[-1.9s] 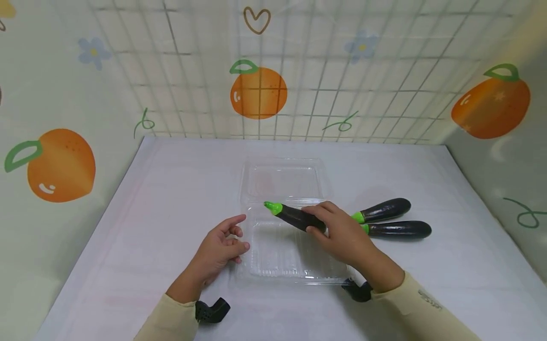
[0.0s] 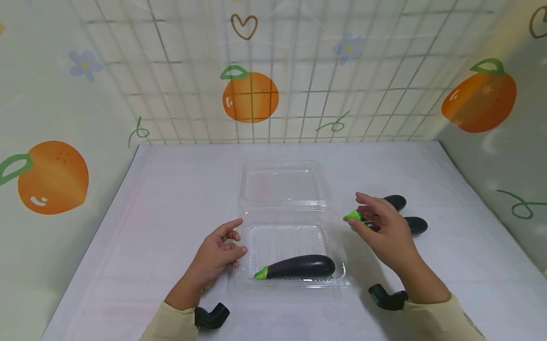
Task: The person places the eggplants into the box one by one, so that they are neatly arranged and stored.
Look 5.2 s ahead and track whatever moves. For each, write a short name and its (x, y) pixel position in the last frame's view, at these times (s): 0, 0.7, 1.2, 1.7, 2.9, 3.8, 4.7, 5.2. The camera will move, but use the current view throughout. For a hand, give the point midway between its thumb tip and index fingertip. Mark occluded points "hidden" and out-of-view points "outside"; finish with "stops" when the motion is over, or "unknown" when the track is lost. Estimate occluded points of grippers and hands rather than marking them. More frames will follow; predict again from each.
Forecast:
dark purple eggplant with green stem: (405, 225) (405, 225) (405, 225) (405, 225) (395, 216) (380, 200) (325, 197) (305, 211)
right hand: (365, 205) (393, 206) (412, 209) (408, 216) (412, 218) (401, 207) (347, 203) (328, 214)

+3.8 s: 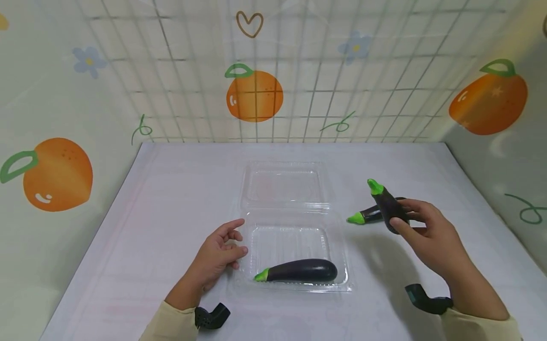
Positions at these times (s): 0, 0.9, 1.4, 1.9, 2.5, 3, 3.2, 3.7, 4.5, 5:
dark purple eggplant with green stem: (389, 206) (333, 201) (311, 214) (293, 231) (295, 245) stops
right hand: (407, 210) (352, 206) (332, 216) (331, 216) (337, 210) (350, 205) (365, 197) (400, 189) (408, 192) (395, 205)

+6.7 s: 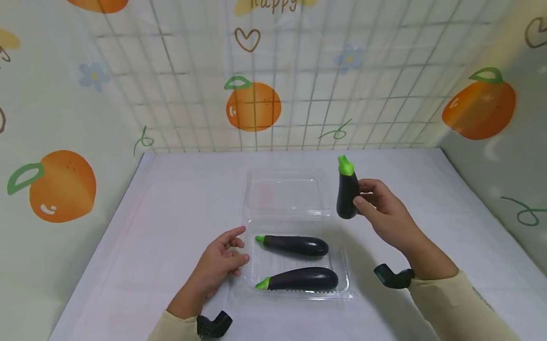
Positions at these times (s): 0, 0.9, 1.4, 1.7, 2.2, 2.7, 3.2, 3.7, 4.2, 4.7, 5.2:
dark purple eggplant with green stem: (347, 189) (309, 218) (293, 237) stops
right hand: (367, 192) (332, 219) (325, 225) (336, 218) (356, 203) (350, 210) (350, 211) (351, 218) (355, 221) (359, 229) (364, 238)

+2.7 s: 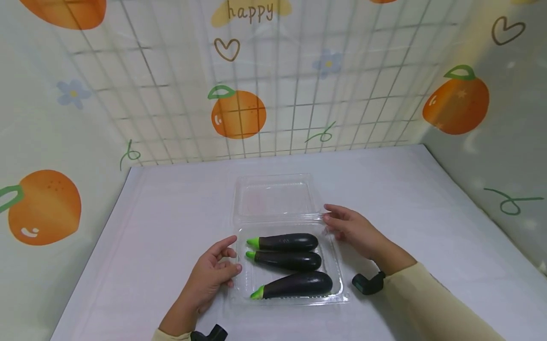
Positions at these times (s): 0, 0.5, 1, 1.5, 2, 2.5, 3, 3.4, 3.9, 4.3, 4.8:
clear plastic clamshell box: (285, 260) (286, 261) (285, 261) (286, 260) (287, 262) (289, 261) (289, 247) (288, 245) (284, 239) stops
dark purple eggplant with green stem: (295, 284) (295, 284) (295, 284) (295, 284) (295, 284) (295, 284) (296, 270) (294, 267) (291, 261) stops
dark purple eggplant with green stem: (285, 260) (285, 260) (285, 260) (285, 260) (285, 260) (285, 260) (289, 247) (289, 244) (286, 240) stops
dark purple eggplant with green stem: (285, 242) (285, 242) (285, 242) (285, 242) (285, 242) (285, 242) (287, 231) (286, 229) (283, 225) stops
right hand: (338, 210) (339, 211) (339, 218) (343, 221) (348, 228) (353, 236) (352, 232) (351, 236) (348, 237) stops

